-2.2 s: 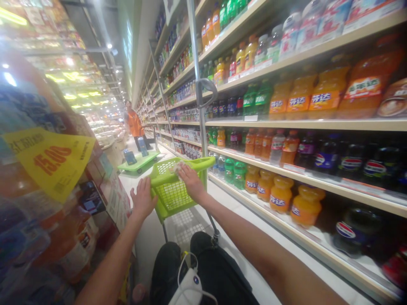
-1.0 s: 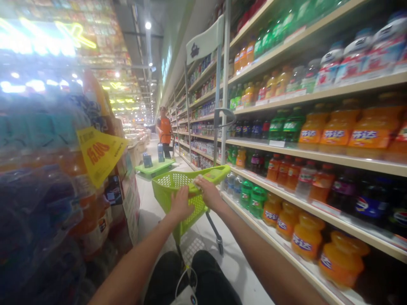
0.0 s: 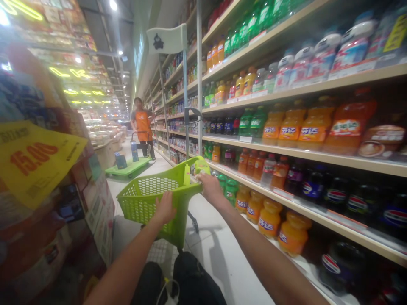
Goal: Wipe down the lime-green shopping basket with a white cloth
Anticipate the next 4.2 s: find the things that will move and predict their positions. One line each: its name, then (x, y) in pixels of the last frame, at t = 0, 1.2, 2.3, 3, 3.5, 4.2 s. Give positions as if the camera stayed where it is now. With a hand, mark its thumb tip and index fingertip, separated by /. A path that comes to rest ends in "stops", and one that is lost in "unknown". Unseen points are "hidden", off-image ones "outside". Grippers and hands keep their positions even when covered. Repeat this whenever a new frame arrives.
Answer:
lime-green shopping basket cart: (162, 197) (169, 198) (166, 201) (166, 201) (166, 202) (162, 208)
white cloth: (195, 178) (190, 181) (182, 186) (193, 177) (197, 225) (191, 180)
left hand: (172, 209)/(171, 192) (163, 213)/(163, 197) (153, 219)/(152, 202) (153, 220)/(155, 203) (161, 235)/(163, 215) (149, 235)/(152, 210)
right hand: (203, 182)/(197, 178) (194, 187)/(189, 182) (185, 196)/(177, 190) (198, 192)/(189, 182) (207, 235)/(195, 226) (199, 197)/(186, 183)

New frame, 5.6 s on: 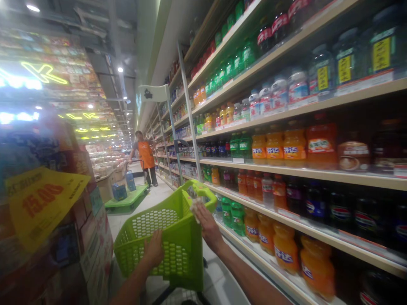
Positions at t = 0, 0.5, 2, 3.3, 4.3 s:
white cloth: (196, 203) (177, 232) (138, 234) (142, 260) (161, 246)
left hand: (158, 250)/(161, 230) (150, 256)/(153, 235) unknown
right hand: (204, 223)/(194, 210) (183, 248)/(174, 240) (144, 253)/(133, 247) (145, 273)/(138, 269) (167, 260)/(160, 254)

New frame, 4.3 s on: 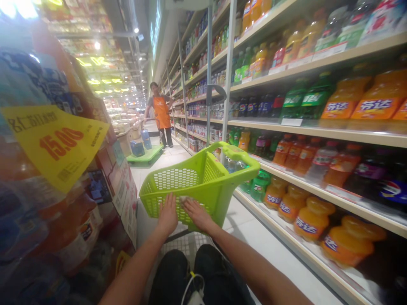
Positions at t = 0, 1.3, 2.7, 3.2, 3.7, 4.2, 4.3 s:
white cloth: (183, 201) (217, 197) (211, 176) (225, 183) (232, 171) (216, 192) (215, 179)
left hand: (172, 213)/(174, 196) (205, 208)/(210, 190) (201, 203)/(202, 184) (197, 205)/(198, 187) (198, 207)/(203, 189) (198, 216)/(205, 200) (193, 213)/(199, 197)
right hand: (189, 213)/(182, 207) (227, 207)/(216, 202) (216, 182)/(209, 176) (231, 200)/(222, 190) (239, 192)/(229, 180) (225, 206)/(215, 197) (223, 197)/(213, 186)

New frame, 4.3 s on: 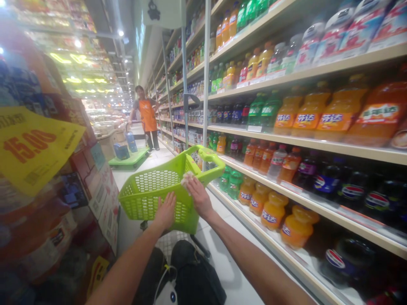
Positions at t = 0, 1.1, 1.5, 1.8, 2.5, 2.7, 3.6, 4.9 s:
lime-green shopping basket cart: (169, 191) (169, 189) (170, 186) (170, 187) (170, 187) (170, 187) (170, 188) (177, 194)
white cloth: (187, 179) (160, 198) (139, 195) (139, 207) (134, 215) (131, 198) (155, 198) (200, 174)
left hand: (169, 212)/(176, 197) (145, 220)/(153, 203) (132, 224)/(137, 207) (123, 227)/(128, 210) (120, 229)/(123, 212) (123, 226)/(125, 208) (140, 216)/(144, 199) (159, 276)/(159, 250)
right hand: (194, 194)/(185, 185) (165, 211)/(157, 206) (146, 207)/(138, 202) (140, 218)/(135, 214) (135, 223)/(130, 220) (137, 210)/(129, 206) (160, 209)/(153, 204) (205, 178)/(198, 171)

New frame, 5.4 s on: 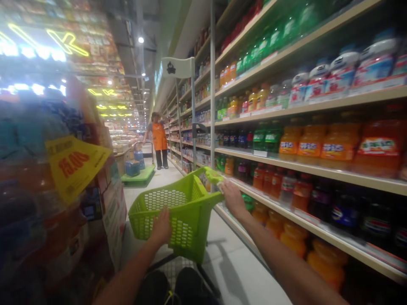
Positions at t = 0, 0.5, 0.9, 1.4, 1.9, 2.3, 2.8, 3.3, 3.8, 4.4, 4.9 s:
lime-green shopping basket cart: (177, 213) (182, 212) (178, 208) (175, 202) (175, 206) (174, 208) (172, 209) (172, 209) (175, 209) stops
white cloth: (221, 184) (215, 190) (207, 208) (217, 194) (201, 206) (211, 188) (214, 183) (195, 192) (169, 203) (134, 215) (135, 224)
left hand: (169, 228)/(169, 210) (178, 223)/(177, 208) (173, 223)/(176, 206) (175, 221)/(177, 205) (171, 224)/(175, 206) (172, 226)/(175, 207) (166, 228)/(170, 210) (163, 227)/(164, 210) (153, 230)/(154, 212) (124, 241)/(125, 223) (122, 247)/(125, 227)
right hand: (226, 192)/(220, 186) (221, 204)/(213, 191) (209, 224)/(202, 211) (218, 214)/(212, 200) (208, 219)/(201, 208) (211, 202)/(204, 192) (217, 191)/(212, 185) (199, 202)/(192, 196) (173, 214)/(165, 206) (135, 230)/(130, 226) (139, 238)/(133, 232)

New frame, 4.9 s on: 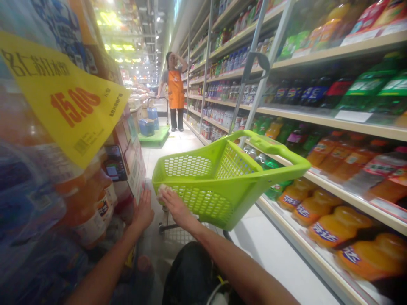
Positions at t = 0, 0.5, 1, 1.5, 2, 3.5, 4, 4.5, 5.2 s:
white cloth: (163, 191) (180, 201) (187, 201) (195, 191) (205, 180) (235, 176) (262, 177) (261, 190) (260, 166)
left hand: (149, 210)/(150, 191) (165, 216)/(168, 196) (174, 215)/(177, 195) (181, 210)/(184, 190) (185, 208)/(189, 188) (212, 200)/(218, 181) (223, 201)/(233, 182) (239, 203)/(251, 185) (216, 195)/(218, 176)
right hand: (168, 205)/(161, 199) (182, 211)/(175, 205) (190, 212)/(184, 206) (201, 204)/(193, 197) (215, 199)/(204, 189) (241, 195)/(231, 185) (270, 193)/(262, 180) (274, 207)/(264, 194) (271, 180)/(258, 168)

